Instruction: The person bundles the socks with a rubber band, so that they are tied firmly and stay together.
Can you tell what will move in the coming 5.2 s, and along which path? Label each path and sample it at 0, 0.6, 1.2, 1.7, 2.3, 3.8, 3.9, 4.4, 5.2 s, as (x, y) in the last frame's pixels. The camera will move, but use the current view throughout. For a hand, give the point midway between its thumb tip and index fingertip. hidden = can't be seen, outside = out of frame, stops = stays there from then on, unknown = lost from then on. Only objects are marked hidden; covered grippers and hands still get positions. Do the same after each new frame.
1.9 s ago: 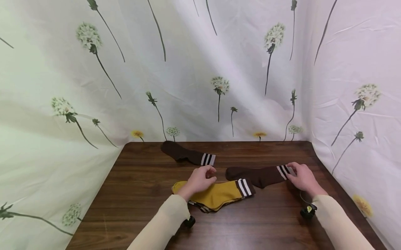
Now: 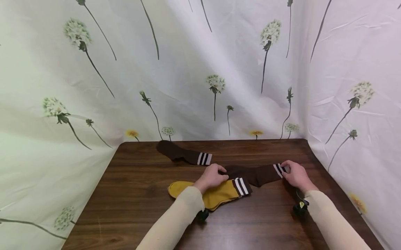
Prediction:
brown sock with grey striped cuff: (256, 175) (252, 173) (246, 171) (241, 168) (231, 163) (210, 182) (209, 184) (208, 193) (210, 194)
left hand: (220, 174) (215, 170) (208, 169) (203, 168) (190, 161) (159, 177) (158, 179) (158, 184) (164, 186)
right hand: (274, 170) (272, 167) (268, 163) (263, 158) (256, 152) (238, 173) (237, 175) (235, 183) (235, 185)

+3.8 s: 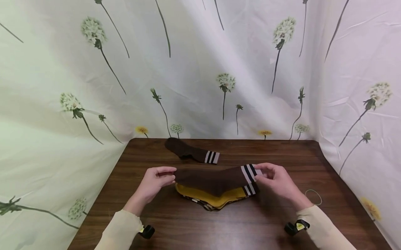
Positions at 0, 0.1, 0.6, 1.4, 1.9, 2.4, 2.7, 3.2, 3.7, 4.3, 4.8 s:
brown sock with grey striped cuff: (217, 181) (216, 182) (215, 191) stops
left hand: (167, 174) (166, 175) (166, 180) (171, 182) (172, 184) (172, 185) (173, 185) (170, 170) (164, 155) (161, 147) (164, 147)
right hand: (246, 173) (245, 175) (243, 182) (243, 184) (242, 183) (242, 184) (242, 183) (236, 173) (218, 166) (208, 161) (207, 162)

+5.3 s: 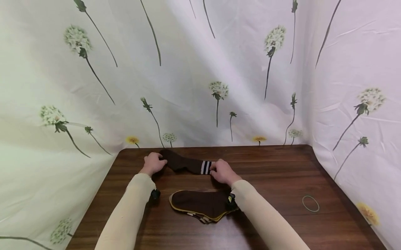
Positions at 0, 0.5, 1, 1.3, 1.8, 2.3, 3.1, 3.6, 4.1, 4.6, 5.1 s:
brown sock with grey striped cuff: (185, 164) (187, 168) (187, 172) (190, 173) (195, 174) (200, 176) (209, 182) (213, 193) (214, 202) stops
left hand: (156, 159) (154, 162) (155, 162) (157, 164) (160, 165) (162, 166) (167, 176) (169, 187) (171, 195) stops
right hand: (202, 171) (206, 174) (210, 171) (214, 171) (219, 172) (224, 168) (237, 170) (244, 178) (244, 185) (241, 188) (242, 191)

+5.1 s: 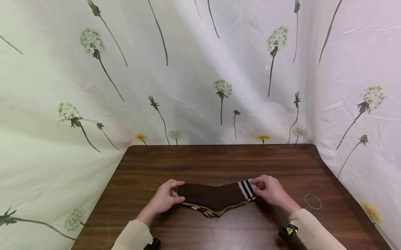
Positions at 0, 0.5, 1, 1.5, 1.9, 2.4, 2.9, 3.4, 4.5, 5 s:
brown sock with grey striped cuff: (216, 197) (216, 196) (216, 196) (217, 195) (217, 192) (218, 187) (218, 185) (225, 187) (226, 190) (226, 190)
stack of yellow and other socks: (215, 214) (215, 214) (215, 214) (216, 211) (217, 206) (216, 200) (217, 198) (218, 197) (226, 193) (225, 195)
left hand: (177, 190) (177, 192) (178, 189) (183, 196) (183, 190) (184, 185) (189, 177) (221, 176) (228, 182) (231, 182)
right hand: (245, 187) (244, 187) (243, 187) (243, 192) (242, 188) (242, 183) (248, 181) (287, 186) (305, 195) (301, 188)

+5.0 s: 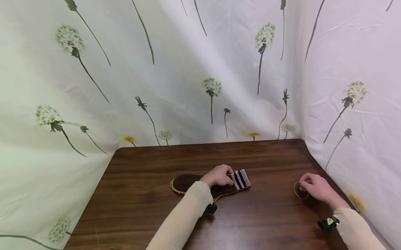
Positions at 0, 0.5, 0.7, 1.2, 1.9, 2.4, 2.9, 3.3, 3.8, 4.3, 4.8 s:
green rubber band: (301, 190) (288, 185) (286, 184) (276, 181) (270, 179) (258, 174) (241, 181) (234, 180) (229, 181) stops
right hand: (292, 184) (277, 176) (272, 176) (268, 176) (256, 172) (247, 172) (230, 179) (223, 179) stops

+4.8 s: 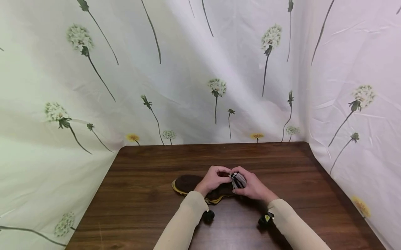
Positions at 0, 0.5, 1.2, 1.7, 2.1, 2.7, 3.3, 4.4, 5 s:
brown sock with grey striped cuff: (219, 190) (219, 190) (201, 184) (203, 185) (202, 185) (198, 185) (192, 184) (186, 178) (188, 178)
stack of yellow and other socks: (215, 197) (215, 198) (218, 198) (202, 194) (201, 194) (199, 193) (215, 201) (211, 193) (211, 194)
left hand: (225, 176) (224, 176) (227, 175) (233, 178) (231, 181) (225, 179) (218, 189) (203, 185) (201, 186)
right hand: (224, 181) (229, 182) (230, 174) (232, 175) (230, 179) (226, 179) (218, 181) (214, 188) (223, 198)

